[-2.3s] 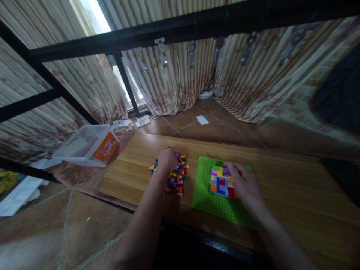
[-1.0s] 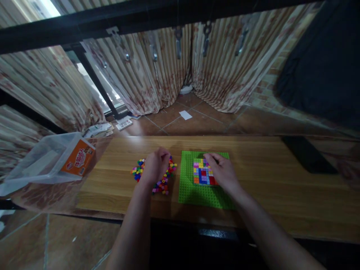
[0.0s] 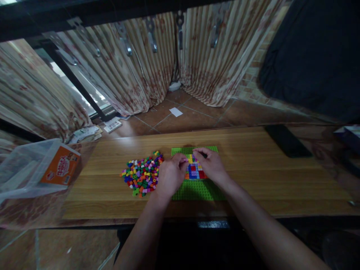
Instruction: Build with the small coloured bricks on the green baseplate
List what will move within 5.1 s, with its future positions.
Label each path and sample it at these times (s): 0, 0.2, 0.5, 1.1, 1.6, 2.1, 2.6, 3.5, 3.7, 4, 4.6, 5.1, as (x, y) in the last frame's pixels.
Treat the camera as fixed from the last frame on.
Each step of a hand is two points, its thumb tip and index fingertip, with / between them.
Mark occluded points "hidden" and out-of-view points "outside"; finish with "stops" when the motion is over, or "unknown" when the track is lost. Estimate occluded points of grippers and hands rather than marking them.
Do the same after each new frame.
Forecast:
left hand: (187, 163)/(187, 162) (186, 164)/(187, 160) (184, 164)/(186, 158) (184, 163)/(184, 158) (185, 163)/(185, 157) (143, 157)/(145, 154) (148, 169)/(153, 164) (149, 166)/(153, 164) (149, 167)/(154, 165) (150, 163)/(153, 162) (182, 164)/(187, 165) (183, 164)/(187, 164)
right hand: (195, 152)/(191, 153) (193, 154)/(191, 151) (189, 159)/(190, 150) (189, 159)/(190, 150) (190, 158)/(191, 151) (194, 154)/(192, 152) stops

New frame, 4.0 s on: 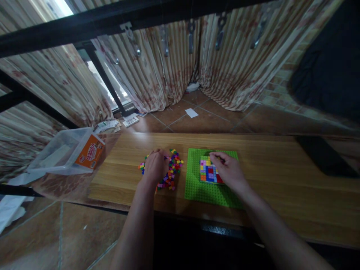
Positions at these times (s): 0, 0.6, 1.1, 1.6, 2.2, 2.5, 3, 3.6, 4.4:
left hand: (167, 159)/(169, 159) (199, 164)/(204, 166) (200, 165)/(204, 165) (200, 165)/(205, 166) (201, 166)/(206, 167) (200, 166)/(203, 166) (200, 165)/(203, 167) (201, 163)/(204, 165) (201, 163)/(204, 167)
right hand: (211, 156)/(208, 156) (211, 155)/(208, 155) (211, 156)/(207, 155) (226, 146)/(218, 150) (224, 145)/(218, 151) (223, 146)/(217, 151) (222, 147)/(216, 152) (221, 148)/(216, 153) (213, 153)/(211, 153)

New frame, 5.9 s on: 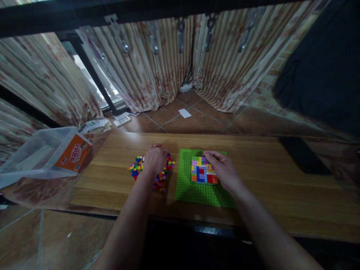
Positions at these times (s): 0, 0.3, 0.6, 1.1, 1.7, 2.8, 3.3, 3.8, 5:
small lilac brick: hidden hidden hidden hidden hidden (200, 157) (203, 168) (203, 169) (201, 171)
left hand: (164, 154)/(168, 156) (164, 154)/(165, 156) (160, 158)/(166, 157) (157, 158)/(164, 156) (159, 155)/(163, 154) (200, 159)/(200, 153) (201, 174)/(205, 170) stops
right hand: (205, 153)/(202, 155) (205, 153)/(202, 154) (206, 152)/(204, 154) (206, 153)/(203, 155) (206, 152)/(203, 155) (206, 157)/(203, 158) (206, 164)/(202, 166) (209, 159)/(208, 154) (206, 163)/(203, 155)

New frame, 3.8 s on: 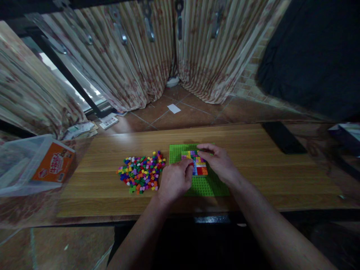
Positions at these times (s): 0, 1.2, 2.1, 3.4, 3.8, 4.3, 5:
small lilac brick: (193, 163) (191, 165) (184, 167) stops
left hand: (191, 168)/(193, 164) (190, 168)/(194, 165) (148, 158)/(153, 159) (188, 154)/(188, 156) (180, 154)/(181, 156) (180, 158)/(183, 158) (181, 158)/(184, 160)
right hand: (198, 152)/(196, 147) (196, 157)/(192, 149) (194, 154)/(192, 151) (189, 154)/(186, 153) (193, 153)/(192, 154) (193, 157)/(191, 160) (197, 152)/(196, 146)

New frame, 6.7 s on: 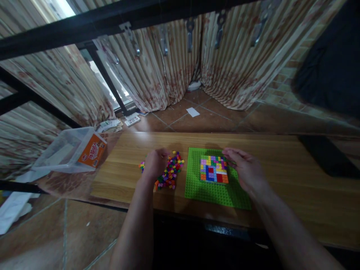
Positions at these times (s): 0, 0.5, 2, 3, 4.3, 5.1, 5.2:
left hand: (166, 157)/(169, 155) (173, 158)/(176, 160) (212, 166)/(216, 166) (212, 172)/(218, 172) (213, 173)/(218, 173) (169, 158)/(173, 160) (171, 158)/(175, 159)
right hand: (227, 150)/(225, 151) (226, 151)/(224, 151) (215, 165)/(213, 164) (221, 161)/(219, 156) (219, 159)/(217, 152) (222, 155)/(220, 153) (222, 155)/(220, 153)

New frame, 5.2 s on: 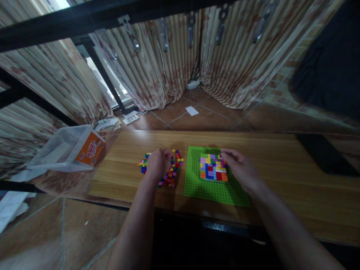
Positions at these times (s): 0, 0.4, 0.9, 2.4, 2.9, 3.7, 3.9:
left hand: (170, 156)/(174, 157) (176, 149)/(175, 151) (176, 149)/(174, 152) (209, 165)/(212, 156) (209, 164)/(212, 154) stops
right hand: (221, 153)/(219, 152) (221, 154)/(219, 152) (221, 155)/(218, 152) (221, 155)/(218, 152) (216, 159)/(215, 152) (215, 162)/(213, 152) (214, 163)/(212, 153)

